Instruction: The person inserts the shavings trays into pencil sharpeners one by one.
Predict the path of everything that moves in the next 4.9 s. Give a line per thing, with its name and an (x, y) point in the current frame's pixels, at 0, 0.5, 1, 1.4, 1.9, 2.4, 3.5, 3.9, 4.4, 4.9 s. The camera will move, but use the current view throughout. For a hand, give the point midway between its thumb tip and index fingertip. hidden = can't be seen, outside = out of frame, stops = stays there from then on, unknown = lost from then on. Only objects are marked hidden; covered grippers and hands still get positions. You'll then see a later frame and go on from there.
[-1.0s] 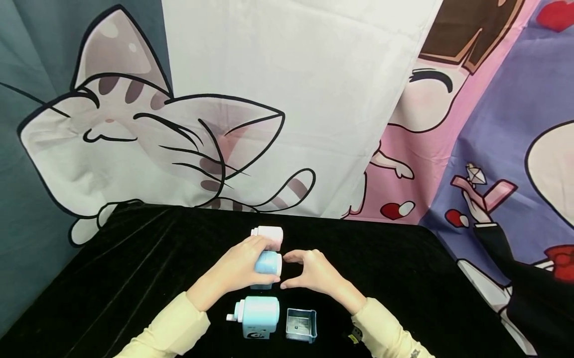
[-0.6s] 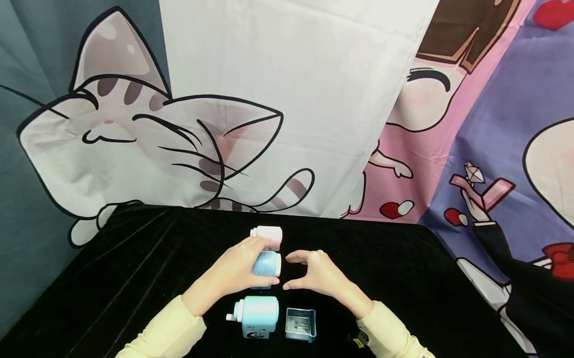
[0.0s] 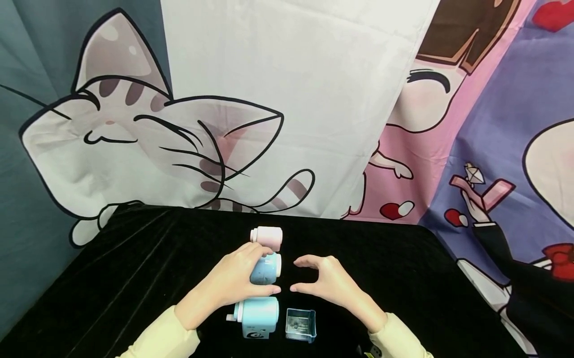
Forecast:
clear blue shavings tray: (300, 324) (300, 324) (300, 324) (300, 324) (300, 324) (301, 322) (295, 318) (290, 318) stops
left hand: (276, 272) (271, 283) (271, 294) (272, 303) (270, 311) (269, 316) stops
right hand: (292, 277) (296, 285) (301, 296) (301, 306) (301, 322) (301, 326) (295, 323) (289, 321) (285, 321) (284, 320)

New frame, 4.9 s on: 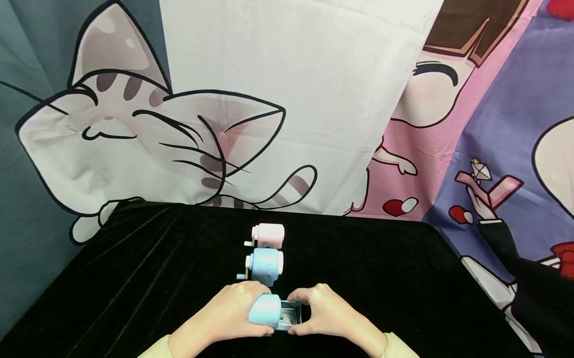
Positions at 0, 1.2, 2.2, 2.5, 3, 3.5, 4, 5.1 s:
right hand: (286, 319) (280, 323) (273, 323) stops

